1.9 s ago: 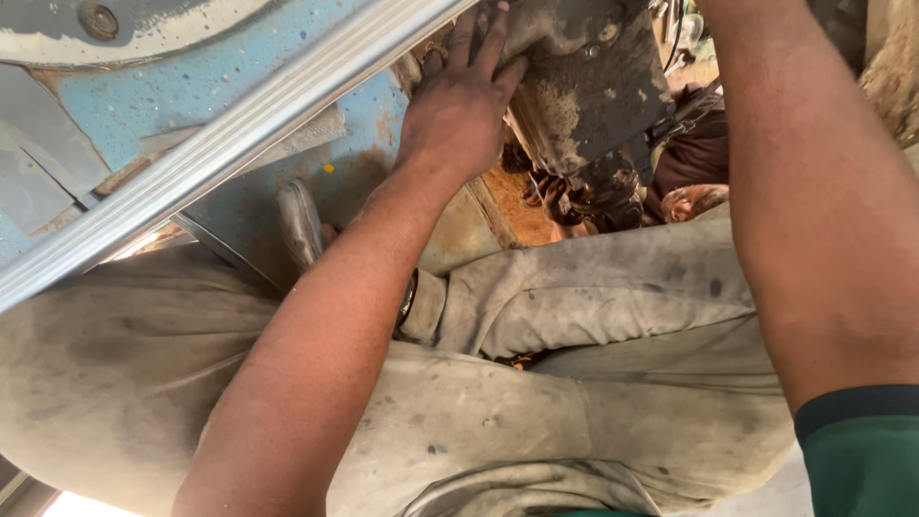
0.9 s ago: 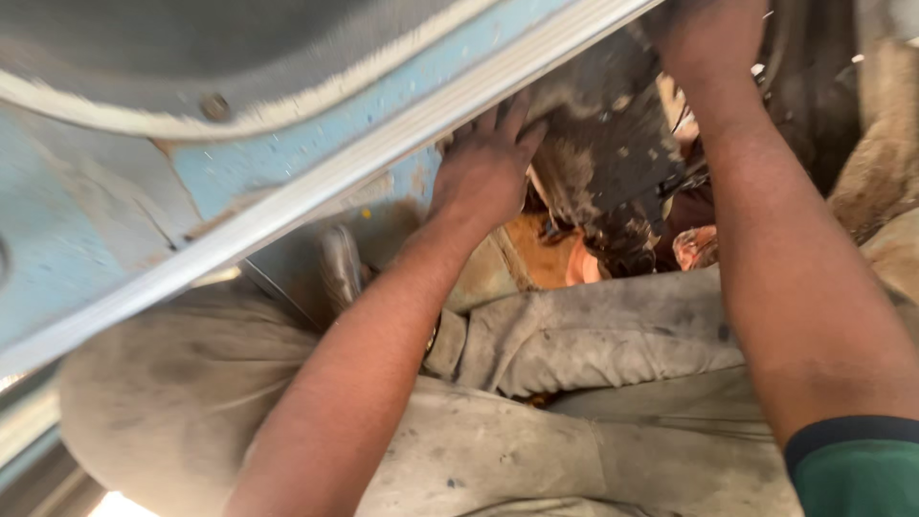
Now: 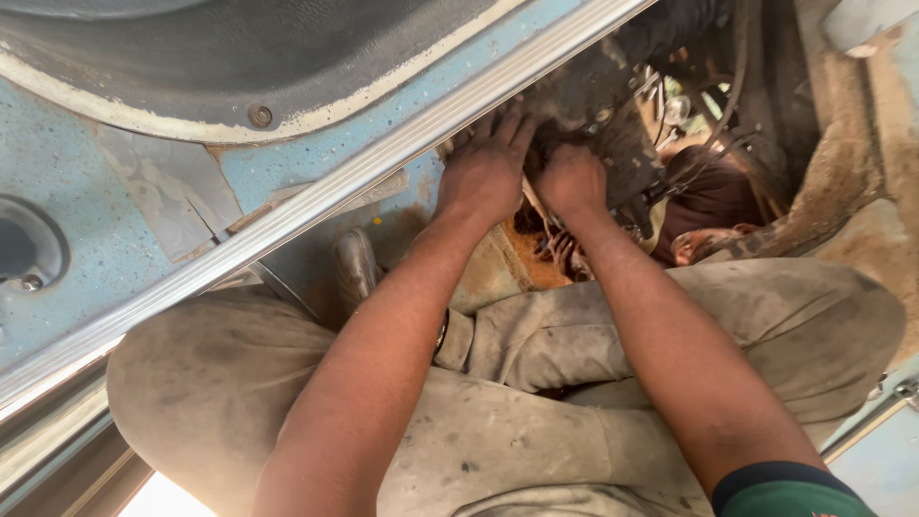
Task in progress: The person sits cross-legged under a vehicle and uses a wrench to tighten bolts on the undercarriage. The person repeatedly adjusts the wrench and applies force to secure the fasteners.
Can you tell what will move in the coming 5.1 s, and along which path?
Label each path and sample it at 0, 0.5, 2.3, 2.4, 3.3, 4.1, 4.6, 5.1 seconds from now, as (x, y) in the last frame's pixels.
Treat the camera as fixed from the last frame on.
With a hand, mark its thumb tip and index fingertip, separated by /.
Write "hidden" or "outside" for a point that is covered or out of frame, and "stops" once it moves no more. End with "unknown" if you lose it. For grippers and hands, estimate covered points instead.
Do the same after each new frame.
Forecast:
small silver open-end wrench: hidden (535, 148) (568, 136) (568, 126) (569, 134) (536, 157) (516, 137) (524, 125)
purple-handled screwdriver: hidden hidden hidden hidden (618, 190) (598, 179) (580, 190) (600, 190)
left hand: (500, 166)/(528, 108) (501, 176)/(528, 114) (573, 157)/(570, 152) (573, 146)/(567, 145) (546, 146)/(540, 127) (534, 168)/(521, 158) (510, 155)/(508, 139) (517, 143)/(509, 124)
right hand: (532, 152)/(549, 157) (536, 154)/(537, 152) (704, 513)/(722, 484) (735, 511)/(755, 506) (632, 206)/(649, 191) (618, 203)/(621, 179) (582, 212)/(575, 183) (610, 207)/(615, 183)

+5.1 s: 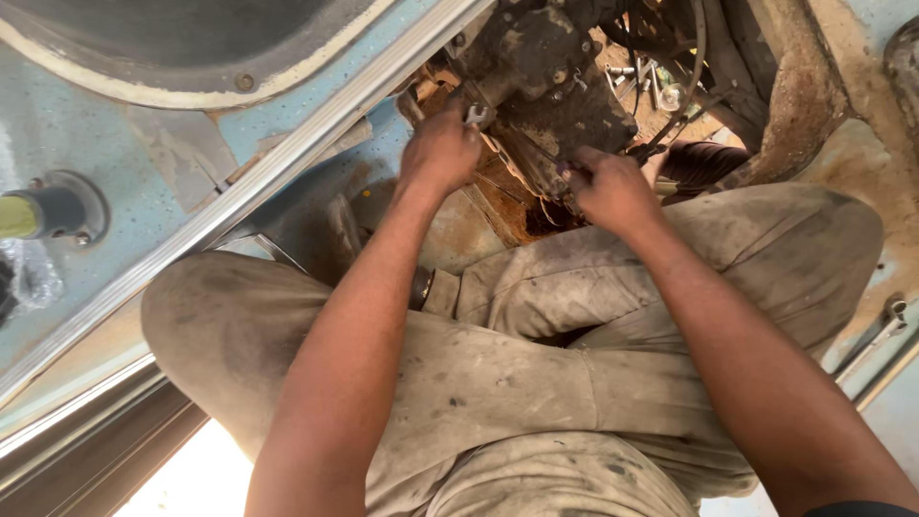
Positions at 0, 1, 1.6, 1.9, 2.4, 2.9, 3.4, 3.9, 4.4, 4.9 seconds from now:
purple-handled screwdriver: (560, 165) (566, 176) (561, 161) (564, 135) (565, 162) (561, 166) (566, 166) (569, 176) (562, 168) (563, 169)
right hand: (571, 178)/(574, 156) (568, 181)/(559, 153) (571, 172)/(560, 150) (572, 150)/(550, 133) (581, 173)/(570, 156) (576, 184)/(567, 171) (578, 174)/(573, 160) (569, 168)/(567, 171) (571, 173)/(577, 163) (573, 173)/(578, 166)

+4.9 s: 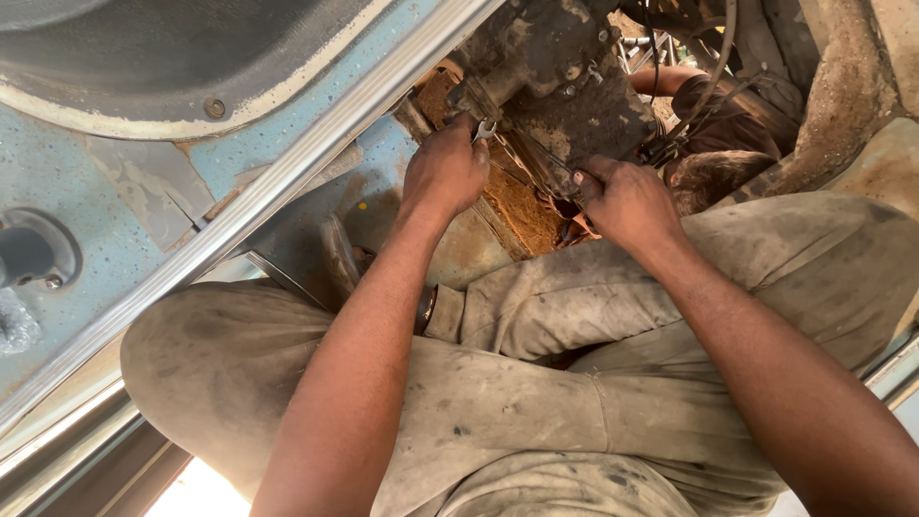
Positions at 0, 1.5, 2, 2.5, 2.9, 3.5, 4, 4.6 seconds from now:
small silver open-end wrench: (482, 132) (475, 137) (469, 131) (473, 134) (480, 134) (489, 136) (501, 145) (503, 143)
purple-handled screwdriver: (572, 174) (570, 174) (577, 168) (571, 171) (658, 139) (647, 120) (623, 86) (625, 121)
left hand: (479, 149)/(471, 133) (474, 145)/(462, 131) (465, 144)/(457, 127) (472, 142)/(461, 128) (477, 145)/(463, 115) (487, 150)/(476, 133) (498, 159)/(485, 135) (499, 161)/(488, 131)
right hand: (583, 179)/(588, 170) (581, 178)/(581, 165) (583, 180)/(583, 169) (578, 182)/(584, 165) (657, 159)/(661, 134) (648, 133)/(649, 105) (625, 92)/(626, 74) (621, 131)/(625, 102)

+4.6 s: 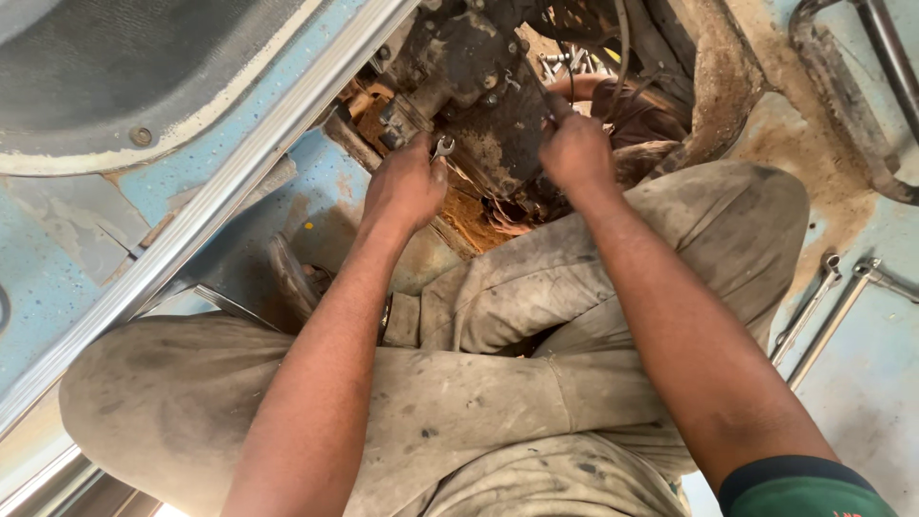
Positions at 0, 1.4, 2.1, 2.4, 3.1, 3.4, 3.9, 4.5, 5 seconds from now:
small silver open-end wrench: (441, 149) (446, 150) (445, 146) (442, 152) (415, 124) stops
purple-handled screwdriver: (551, 118) (561, 103) (561, 117) (560, 116) (554, 93) (555, 100) (556, 104) (568, 85) (584, 120)
left hand: (439, 166)/(425, 139) (443, 159)/(430, 138) (441, 161)/(429, 141) (438, 164)/(427, 141) (421, 132)/(405, 110) (411, 138)/(399, 116) (411, 137)/(399, 129) (410, 138)/(396, 122) (410, 143)/(392, 124)
right hand: (548, 127)/(549, 100) (557, 114)/(557, 88) (568, 124)/(562, 99) (574, 127)/(563, 98) (557, 114)/(555, 83) (561, 118)/(553, 92) (556, 122)/(559, 89) (570, 101)/(570, 76) (591, 143)/(591, 129)

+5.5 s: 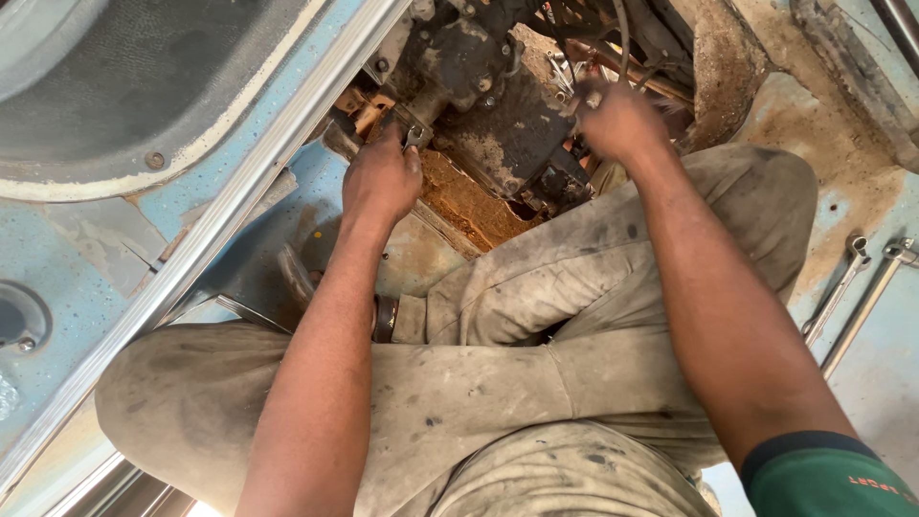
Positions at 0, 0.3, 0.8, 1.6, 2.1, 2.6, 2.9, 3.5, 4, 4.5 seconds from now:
small silver open-end wrench: (412, 138) (419, 140) (414, 150) hidden hidden (435, 142) (438, 145) stops
purple-handled screwdriver: (573, 95) (578, 129) (585, 108) hidden hidden (573, 130) (562, 132) (571, 119) (562, 107) (563, 129)
left hand: (413, 157)/(395, 139) (416, 156)/(400, 140) (416, 163)/(401, 126) (420, 173)/(408, 149) (434, 172)/(423, 157) (434, 156)/(417, 143) (437, 155)/(424, 148) (438, 158)/(423, 146) (431, 159)/(418, 143) (439, 161)/(423, 148)
right hand: (572, 110)/(585, 91) (582, 134)/(587, 117) (588, 118)/(590, 104) (572, 124)/(576, 110) (584, 133)/(589, 108) (573, 137)/(573, 114) (571, 146)/(565, 111) (573, 129)/(570, 108) (566, 126)/(565, 107) (563, 149)/(567, 138)

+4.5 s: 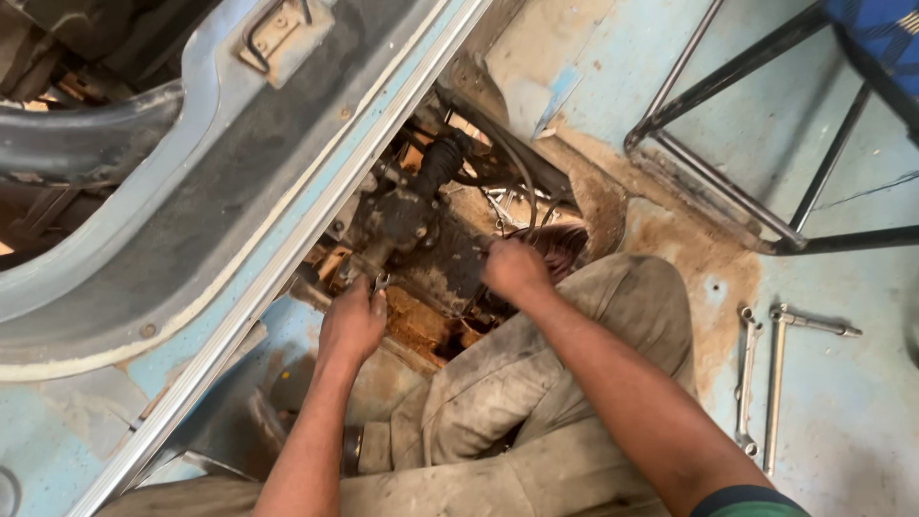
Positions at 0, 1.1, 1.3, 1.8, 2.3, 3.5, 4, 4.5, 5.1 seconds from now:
purple-handled screwdriver: (484, 250) (482, 246) (476, 247) (477, 254) (459, 282) (482, 274) (491, 288) (502, 279) (491, 271)
right hand: (487, 266)/(490, 256) (491, 263)/(493, 251) (486, 260)/(487, 252) (489, 267)/(487, 249) (464, 289)/(456, 271) (492, 291)/(486, 279) (495, 287)/(494, 276) (511, 282)/(510, 268) (502, 277)/(499, 259)

